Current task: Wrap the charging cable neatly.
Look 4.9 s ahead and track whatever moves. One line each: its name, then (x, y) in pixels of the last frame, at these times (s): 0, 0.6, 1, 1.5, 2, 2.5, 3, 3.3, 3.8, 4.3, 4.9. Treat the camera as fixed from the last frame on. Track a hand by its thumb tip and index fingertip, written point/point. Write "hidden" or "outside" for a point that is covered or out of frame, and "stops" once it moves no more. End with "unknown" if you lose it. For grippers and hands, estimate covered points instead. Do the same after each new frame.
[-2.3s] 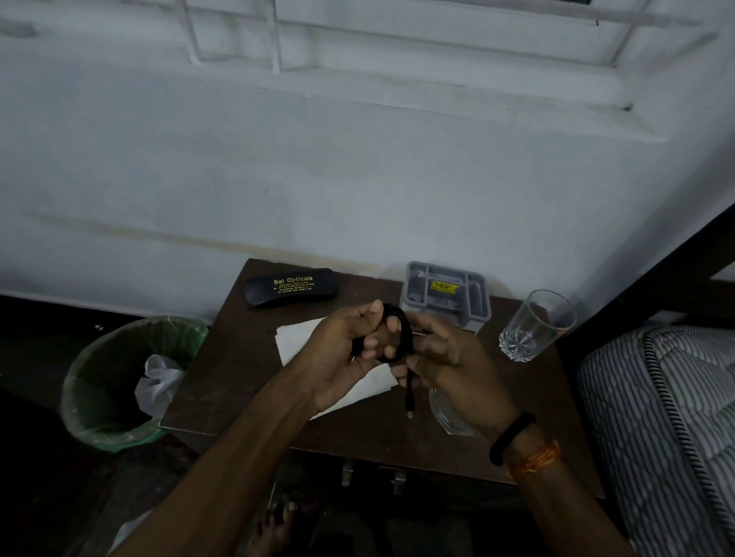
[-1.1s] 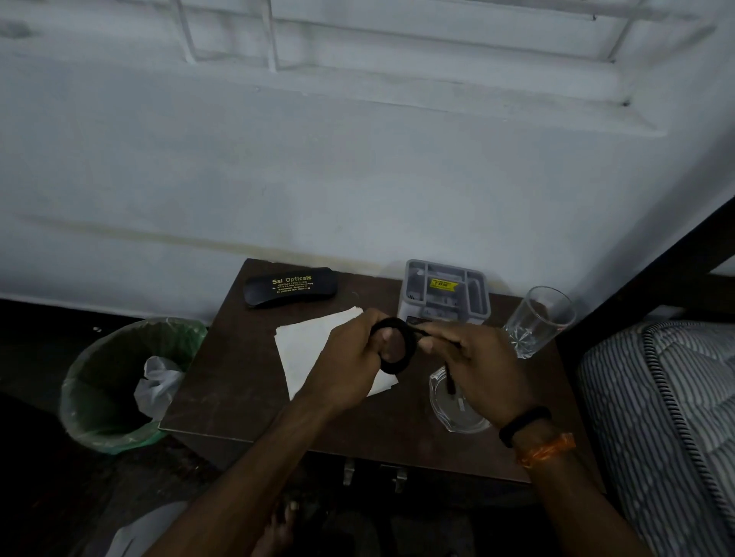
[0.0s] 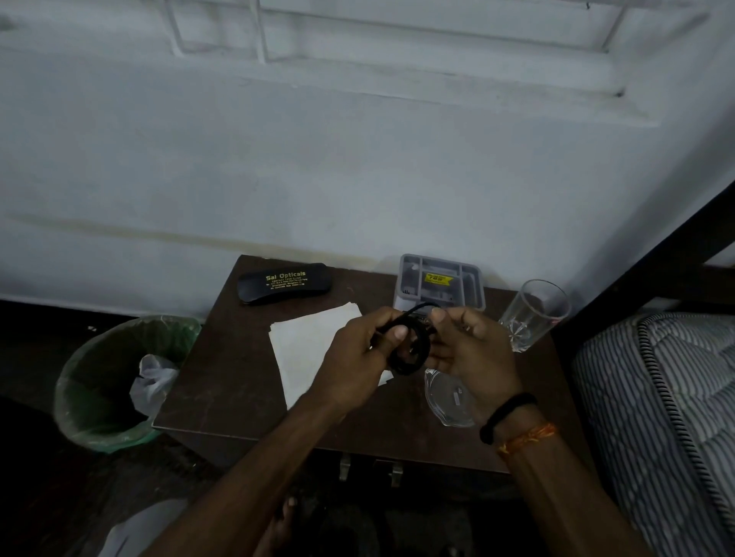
black charging cable: (408, 342) (399, 336) (390, 340) (386, 339) (390, 333) (394, 343) (406, 343) (403, 339) (399, 333) (380, 335) (364, 325)
left hand: (406, 323)/(415, 323) (390, 322)/(397, 326) (379, 320)/(383, 295) (377, 321)/(392, 316) (381, 320)/(391, 314) (386, 330)/(392, 329) (396, 337)/(397, 335) (392, 329)/(398, 333) (389, 325)/(392, 328) (368, 320)/(385, 311) (343, 307)/(338, 313)
right hand: (435, 312)/(428, 320) (390, 348)/(382, 332) (392, 382)/(405, 349) (431, 370)/(408, 363) (409, 347)/(394, 341) (405, 351)/(396, 350) (411, 342)/(413, 331) (411, 338)/(400, 327) (400, 353)/(407, 327) (399, 364)/(392, 346) (373, 326)/(372, 327)

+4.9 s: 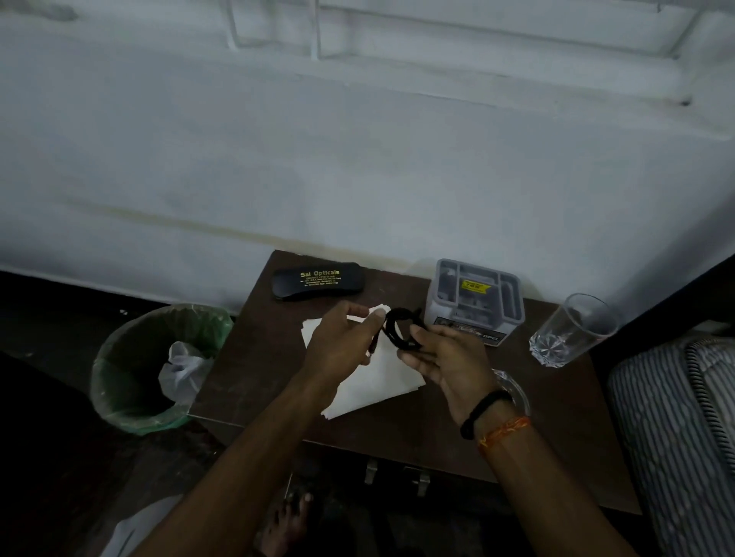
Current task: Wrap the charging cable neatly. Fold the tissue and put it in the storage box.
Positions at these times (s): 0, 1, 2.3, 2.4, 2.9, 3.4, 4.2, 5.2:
black charging cable: (401, 328) (385, 284) stops
stack of white tissues: (370, 368) (332, 352) (376, 348) (372, 350) (398, 336) (432, 333) (418, 346) (440, 340)
left hand: (381, 309)/(374, 315) (323, 342)/(312, 321) (337, 326)/(331, 340) (351, 315)/(341, 337) (390, 311)/(392, 304) (408, 342)/(411, 306) (379, 352)/(371, 317) (401, 350)/(408, 320)
right hand: (410, 331)/(407, 331) (388, 333)/(404, 330) (424, 343)/(429, 337) (421, 346)/(423, 341) (420, 347)/(411, 322) (430, 350)/(437, 312) (418, 359)/(428, 330) (445, 353)/(432, 324)

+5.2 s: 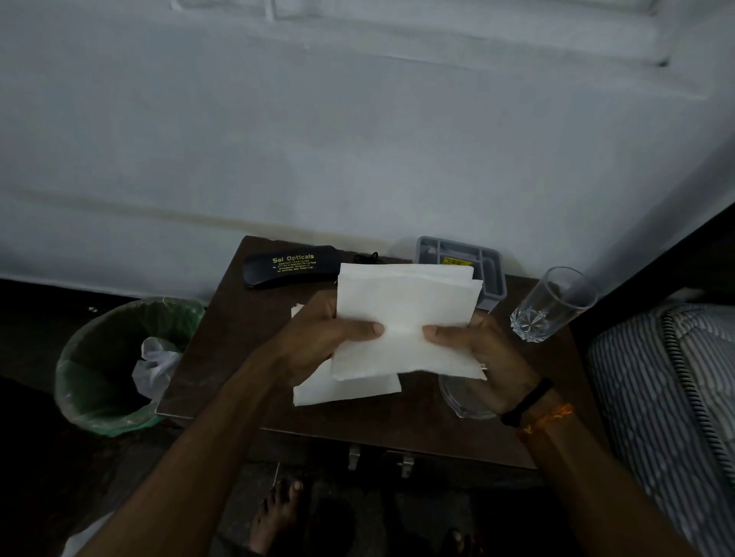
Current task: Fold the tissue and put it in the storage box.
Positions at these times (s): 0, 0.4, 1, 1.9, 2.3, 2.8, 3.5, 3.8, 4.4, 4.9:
stack of white tissues: (407, 320) (420, 328) (420, 328) (424, 325) (421, 326) (408, 294) (434, 312) (449, 267) (485, 194) (487, 204)
left hand: (379, 334)/(386, 302) (377, 326)/(394, 316) (360, 328)/(390, 328) (384, 280)/(380, 288) (391, 325)/(392, 305) (377, 301)/(373, 286) (421, 311)/(420, 296) (431, 273)/(432, 263) (467, 209)/(457, 195) (459, 241)/(457, 205)
right hand: (425, 335)/(411, 306) (454, 318)/(443, 318) (464, 315)/(464, 326) (452, 315)/(441, 303) (453, 318)/(449, 304) (472, 288)/(444, 310) (438, 308)/(444, 313) (460, 283)/(464, 272) (475, 226)/(491, 215) (481, 250)/(490, 226)

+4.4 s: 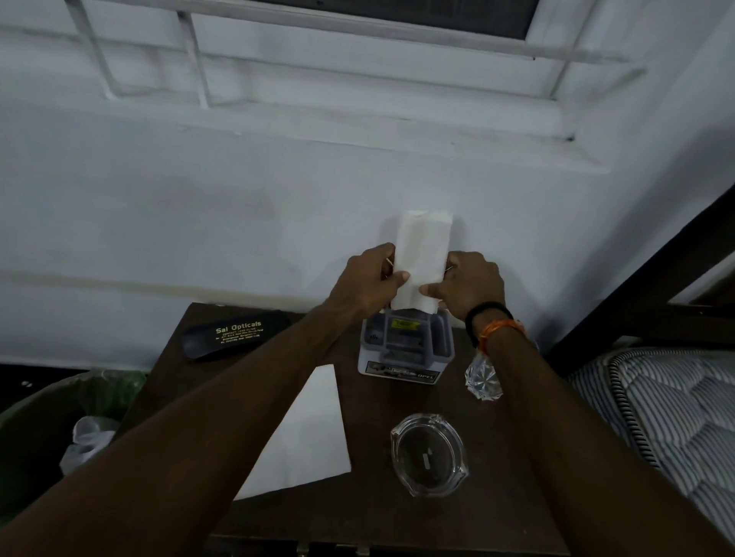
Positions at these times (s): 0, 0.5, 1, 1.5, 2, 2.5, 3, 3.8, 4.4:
stack of white tissues: (421, 261) (425, 268) (426, 266) (428, 265) (426, 266) (418, 277) (419, 285) (415, 292) (417, 294)
left hand: (408, 274)/(399, 259) (405, 303)/(401, 267) (404, 302)/(394, 280) (408, 302)/(404, 273) (402, 308)/(394, 282) (401, 313)/(390, 291) (402, 310)/(398, 286) (402, 304)/(398, 281) (328, 363)/(319, 354)
right hand: (418, 288)/(434, 276) (427, 311)/(435, 286) (424, 309)/(433, 289) (424, 309)/(433, 291) (420, 314)/(429, 293) (419, 290)/(429, 283) (420, 296)/(429, 287) (421, 299)/(428, 293) (383, 390)/(379, 388)

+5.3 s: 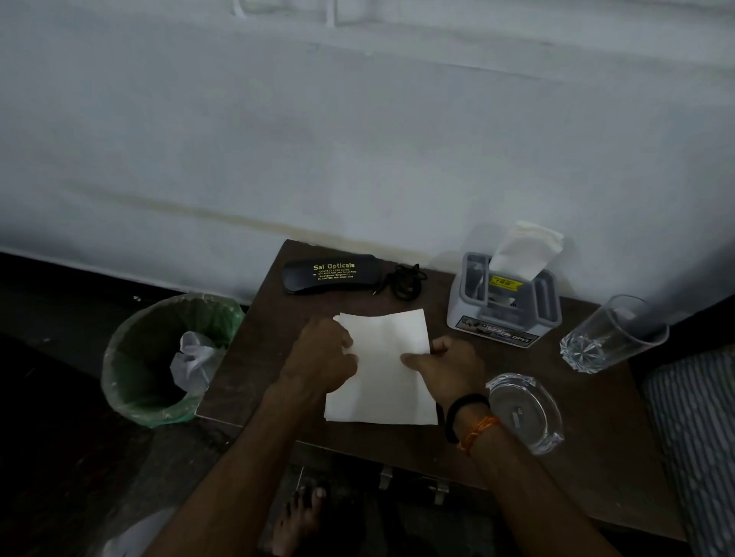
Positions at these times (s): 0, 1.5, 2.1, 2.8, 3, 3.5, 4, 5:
stack of white tissues: (382, 368) (456, 335) (467, 345) (469, 338) (464, 341) (468, 332) (463, 342) (442, 338)
left hand: (354, 351)/(346, 331) (433, 332)/(438, 305) (420, 330)/(443, 327) (411, 330)/(434, 333) (408, 325)/(437, 328) (447, 350)/(443, 325) (458, 344)/(451, 329) (424, 352)/(422, 314)
right hand: (400, 355)/(415, 356) (466, 341)/(456, 311) (498, 342)/(490, 337) (529, 320)/(503, 332) (498, 340)/(493, 319) (497, 338)/(488, 317) (482, 329)/(493, 301) (447, 364)/(451, 321)

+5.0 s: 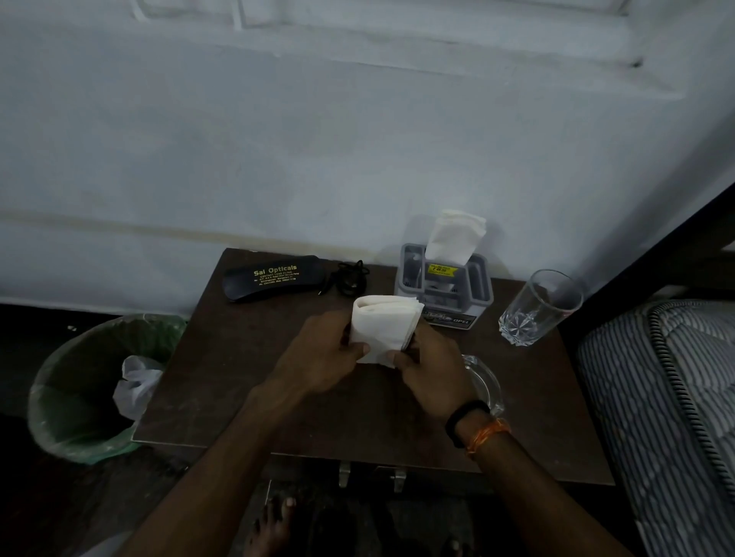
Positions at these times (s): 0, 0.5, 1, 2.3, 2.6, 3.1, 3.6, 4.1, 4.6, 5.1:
stack of white tissues: (384, 328) (388, 310) (400, 282) (464, 237) (462, 243) (461, 246) (461, 243) (460, 246) (456, 251) (457, 251)
left hand: (367, 344)/(364, 307) (372, 327)/(372, 295) (391, 302)/(387, 273) (444, 263)/(439, 249) (440, 271)/(433, 257) (439, 272)/(430, 261) (435, 270)/(426, 258) (444, 270)/(427, 258) (442, 265)/(432, 249) (444, 266)/(436, 237)
right hand: (391, 353)/(392, 311) (396, 334)/(397, 313) (404, 320)/(408, 294) (465, 272)/(473, 287) (457, 281)/(463, 286) (462, 276)/(472, 263) (463, 281)/(471, 269) (462, 265)/(470, 261) (463, 274)/(467, 261) (462, 271)/(471, 263)

